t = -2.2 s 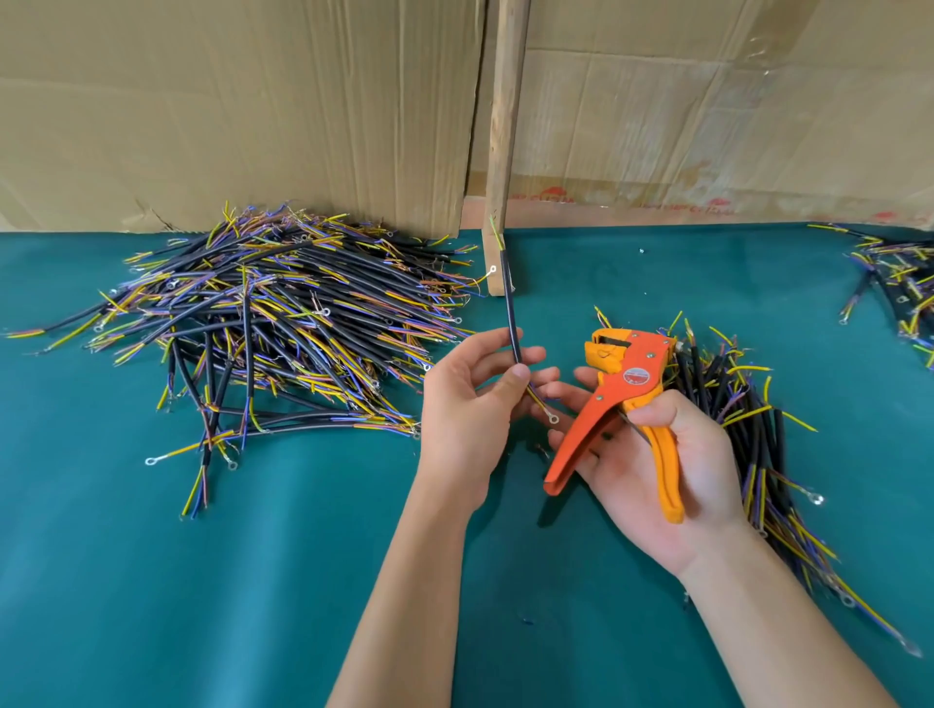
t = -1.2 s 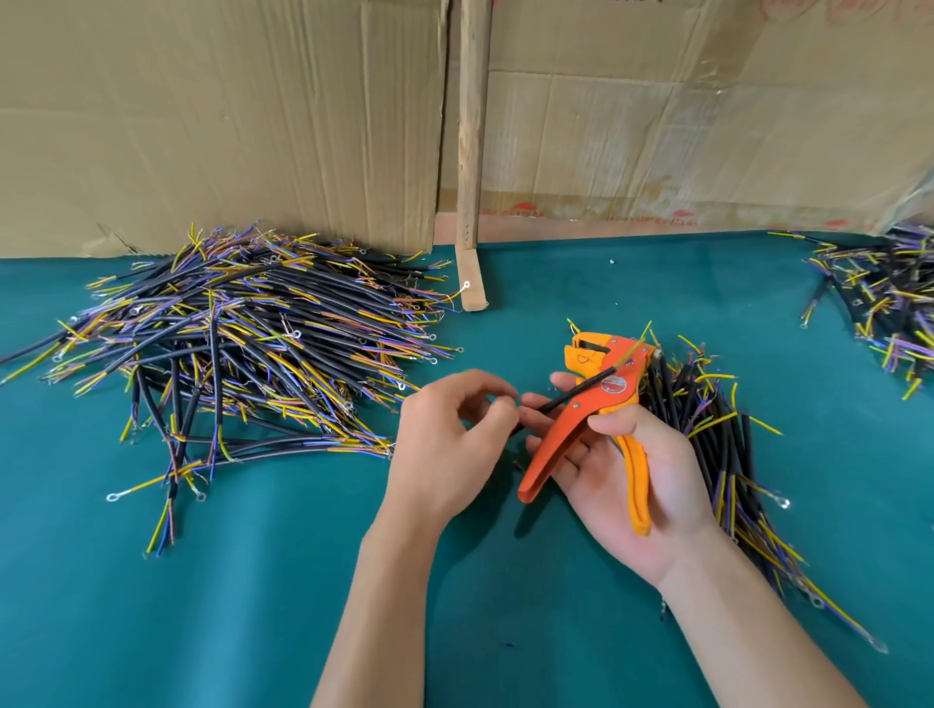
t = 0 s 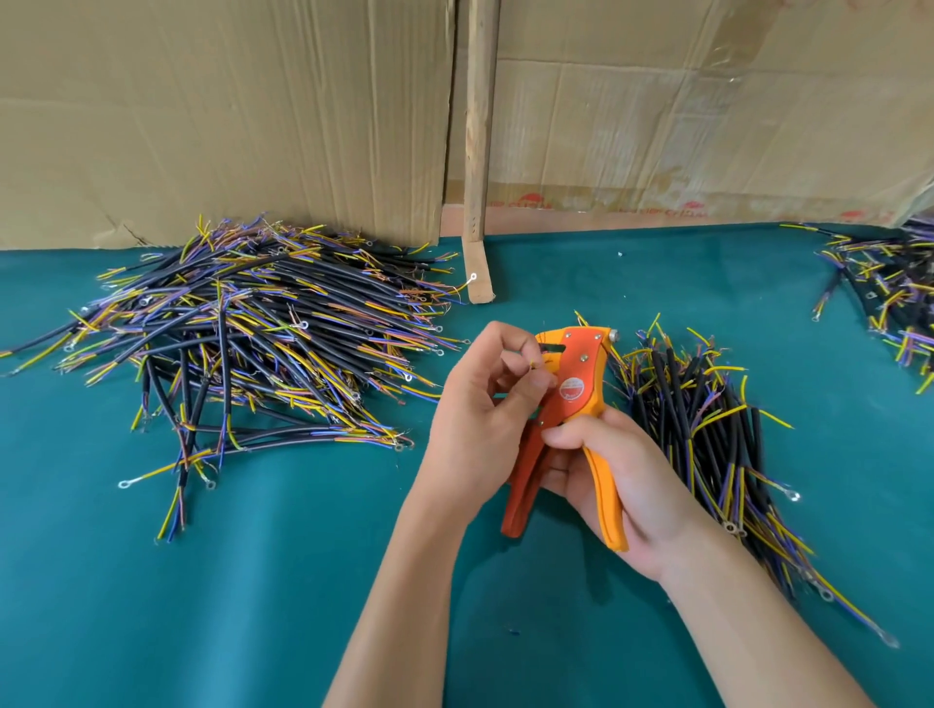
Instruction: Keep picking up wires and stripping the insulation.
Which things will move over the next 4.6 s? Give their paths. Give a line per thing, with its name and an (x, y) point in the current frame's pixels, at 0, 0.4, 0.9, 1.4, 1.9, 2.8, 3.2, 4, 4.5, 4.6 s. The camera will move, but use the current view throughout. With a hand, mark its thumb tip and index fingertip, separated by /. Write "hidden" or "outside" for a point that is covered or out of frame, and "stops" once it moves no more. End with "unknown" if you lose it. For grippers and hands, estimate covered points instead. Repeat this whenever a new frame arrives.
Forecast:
black cable with colored wires: (525, 426) (523, 427) (509, 434) (464, 385) (455, 390) (467, 390) (468, 395) stops
left hand: (541, 374)/(538, 373) (534, 367)/(536, 379) (542, 383)/(547, 395) (482, 366)/(503, 355) (497, 367)/(495, 385) (493, 380)/(494, 378) stops
right hand: (542, 440)/(518, 410) (542, 432)/(508, 402) (545, 432)/(510, 395) (557, 415)/(522, 387) (558, 409)/(522, 380) (551, 438)/(508, 407) (539, 433)/(502, 418) (540, 417)/(502, 421) (545, 406)/(508, 404) (549, 418)/(516, 407)

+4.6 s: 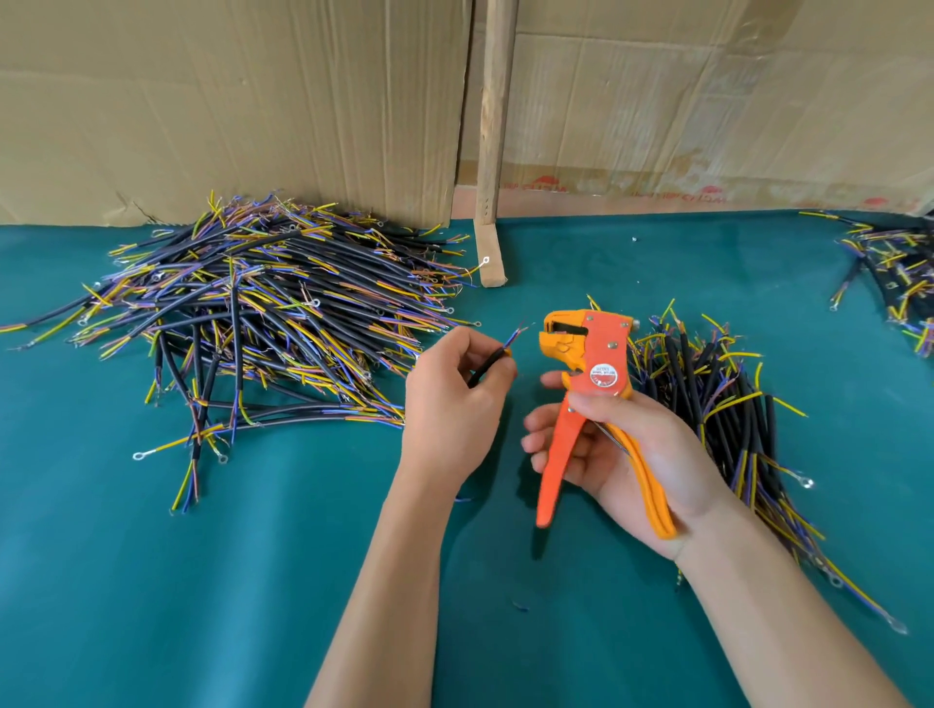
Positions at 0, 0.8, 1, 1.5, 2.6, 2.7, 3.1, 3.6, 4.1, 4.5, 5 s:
orange wire stripper: (601, 385) (588, 389) (589, 390) (593, 404) (595, 404) (596, 403) (597, 404) (597, 405) (596, 406) (599, 405) (605, 398)
left hand: (507, 364)/(505, 365) (499, 360)/(500, 345) (500, 362)/(506, 348) (502, 373)/(518, 358) (504, 372)/(519, 356) (505, 372)/(520, 357) (511, 370)/(518, 364) (512, 370)/(517, 367) (513, 369)/(519, 364) (515, 369)/(519, 363) (517, 386)/(524, 381)
right hand: (563, 398)/(529, 388) (572, 429)/(533, 373) (582, 449)/(534, 378) (557, 433)/(530, 396) (552, 430)/(540, 433) (549, 430)/(544, 433) (552, 426)/(550, 435) (553, 428)/(546, 429) (554, 427)/(544, 433) (549, 423)/(551, 437) (555, 412)/(562, 416)

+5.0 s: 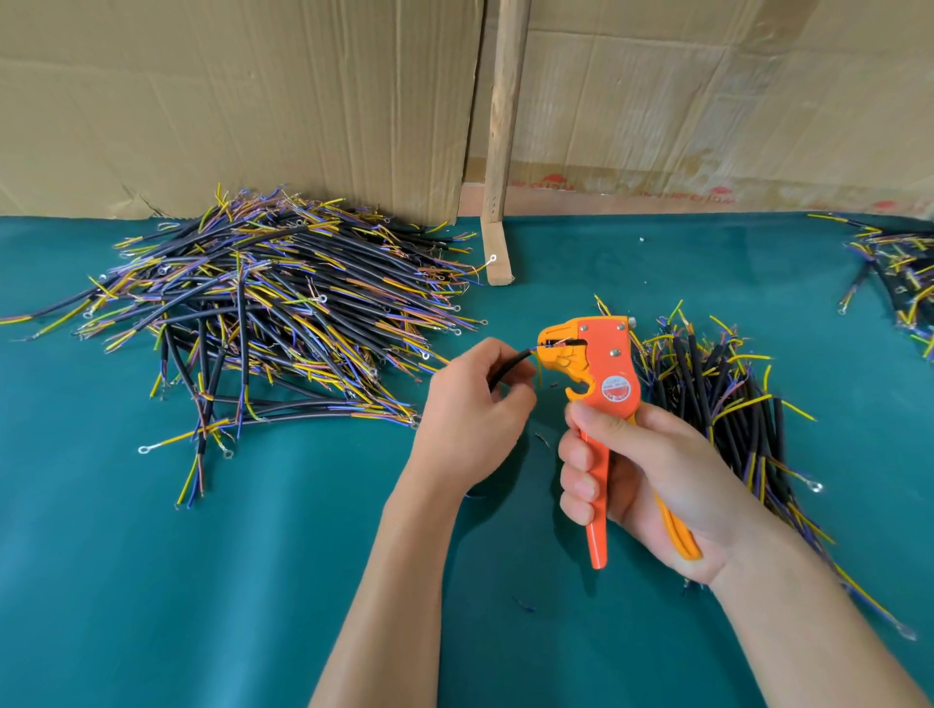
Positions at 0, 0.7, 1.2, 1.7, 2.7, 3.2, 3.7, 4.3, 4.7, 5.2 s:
orange wire stripper: (614, 399) (629, 391) (672, 377) (670, 381) (639, 386) (640, 387) (648, 384) (646, 385) (645, 388) (638, 391)
black cable with colored wires: (496, 377) (495, 369) (494, 409) (497, 415) (481, 402) stops
left hand: (524, 385)/(531, 380) (504, 366)/(524, 378) (521, 402)/(534, 415) (520, 412)/(536, 424) (513, 403)/(515, 416) (511, 402)/(510, 418) (512, 406)/(507, 422) (517, 411)/(504, 428) (516, 413)/(504, 430) (515, 408)/(509, 425)
right hand: (564, 412)/(570, 416) (573, 410)/(561, 406) (627, 405)/(602, 377) (631, 406)/(599, 387) (593, 417)/(570, 402) (597, 412)/(574, 397) (608, 406)/(579, 392) (613, 401)/(577, 393) (604, 403)/(578, 398) (602, 403)/(570, 403)

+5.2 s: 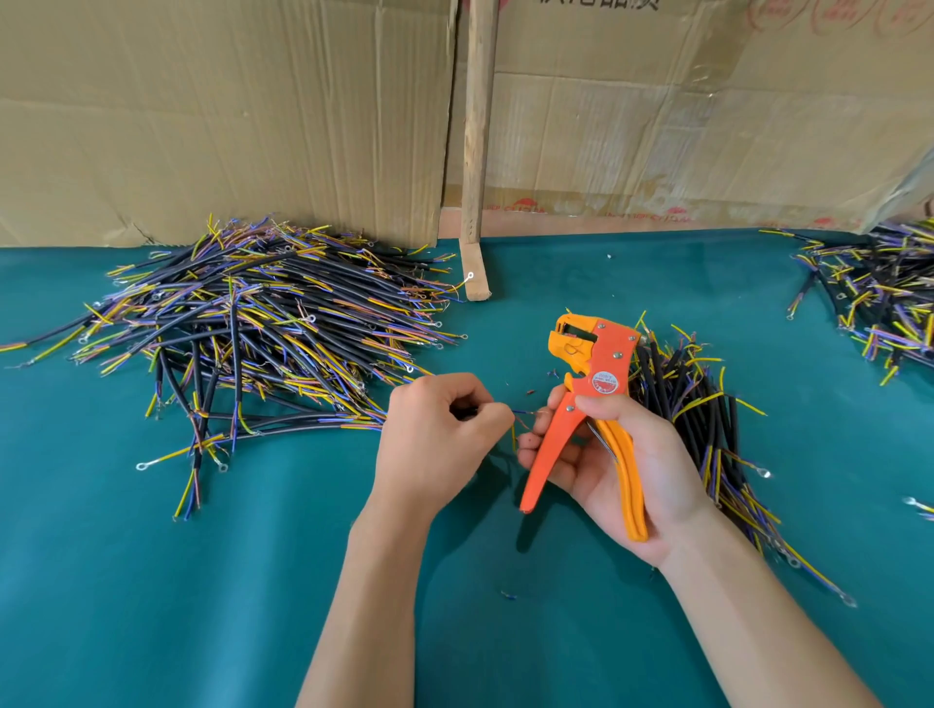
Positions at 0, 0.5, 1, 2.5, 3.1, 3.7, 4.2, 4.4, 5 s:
orange wire stripper: (600, 391) (588, 395) (576, 403) (577, 397) (574, 395) (599, 383) (592, 382) (593, 382) (559, 396)
black cable with colored wires: (463, 412) (440, 400) (388, 382) hidden hidden hidden hidden hidden hidden
black cable with colored wires: hidden hidden hidden hidden (470, 366) (508, 432) (504, 433) (501, 425) (444, 368)
left hand: (492, 412)/(488, 429) (464, 387)/(478, 398) (381, 332)/(412, 327) (356, 281)/(370, 286) (494, 326)/(506, 331) (527, 369)/(524, 364) (514, 363)/(517, 365) (498, 357)/(503, 356) (407, 329)/(392, 320)
right hand: (569, 404)/(541, 405) (581, 391)/(539, 399) (546, 420)/(518, 414) (558, 406)/(519, 394) (557, 407)/(517, 398) (581, 393)/(541, 387) (569, 403)/(533, 388) (571, 398)/(536, 384) (547, 419)/(491, 420)

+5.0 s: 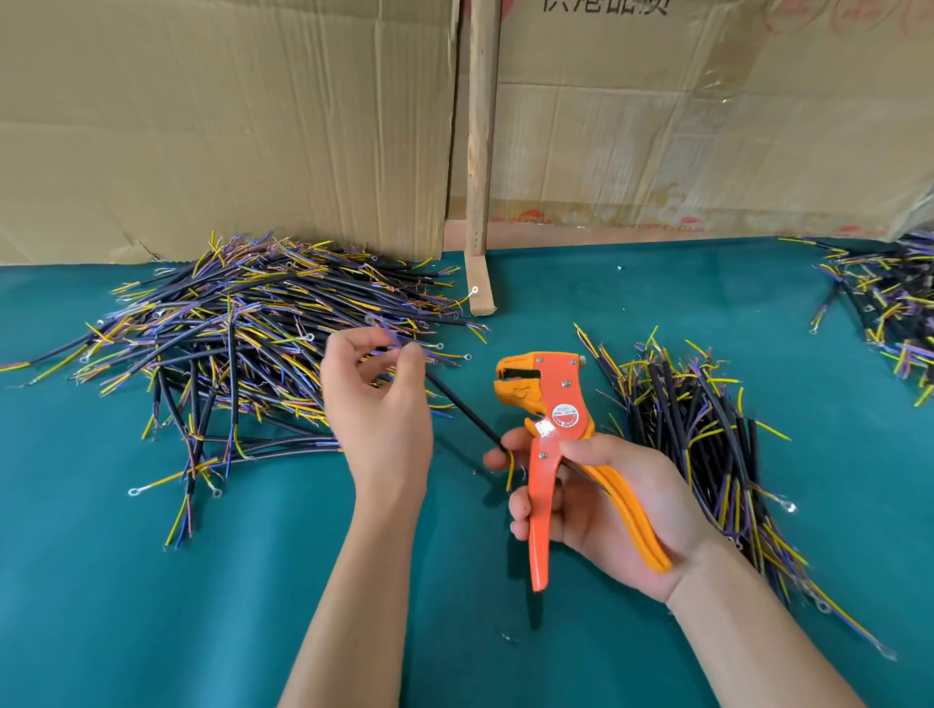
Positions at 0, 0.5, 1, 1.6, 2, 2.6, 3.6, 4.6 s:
orange wire stripper: (563, 425) (601, 404) (601, 407) (636, 391) (634, 394) (599, 412) (595, 413) (578, 426)
black cable with colored wires: (444, 391) (496, 403) (470, 389) (496, 425) (490, 433) (470, 463) (457, 456) (464, 411)
left hand: (406, 351)/(390, 341) (517, 408)/(547, 404) (490, 355)/(505, 342) (518, 388)/(527, 367) (514, 397)/(525, 375) (525, 372)/(508, 382) (503, 389)/(500, 383) (500, 384)/(489, 383)
right hand: (550, 451)/(492, 448) (605, 415)/(529, 399) (588, 417)/(527, 398) (614, 409)/(562, 370) (619, 416)/(560, 375) (573, 438)/(532, 400) (570, 445)/(531, 404) (552, 456)/(518, 430)

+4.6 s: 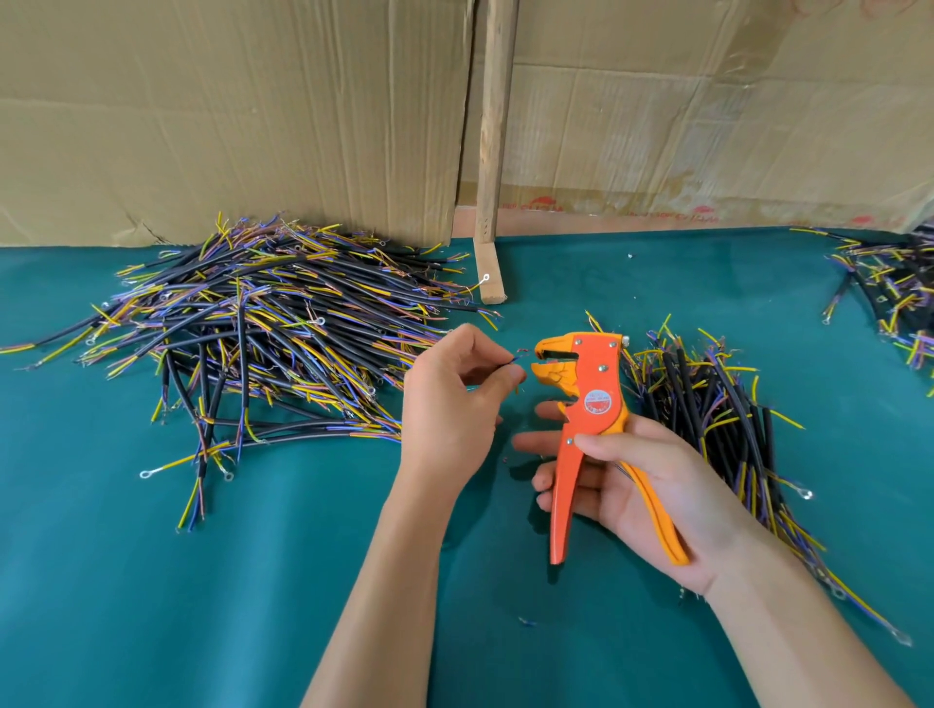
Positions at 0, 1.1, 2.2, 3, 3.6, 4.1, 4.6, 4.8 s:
orange wire stripper: (595, 412) (605, 416) (600, 414) (609, 410) (618, 404) (603, 413) stops
black cable with colored wires: (479, 397) (481, 397) (481, 397) (484, 397) (482, 419) (476, 425) stops
right hand: (570, 442)/(533, 416) (568, 411)/(535, 431) (559, 454)/(546, 437) (555, 423)/(579, 448) (576, 426)/(560, 418) (561, 460)/(544, 435) (554, 449)/(555, 448) (554, 451)/(557, 450)

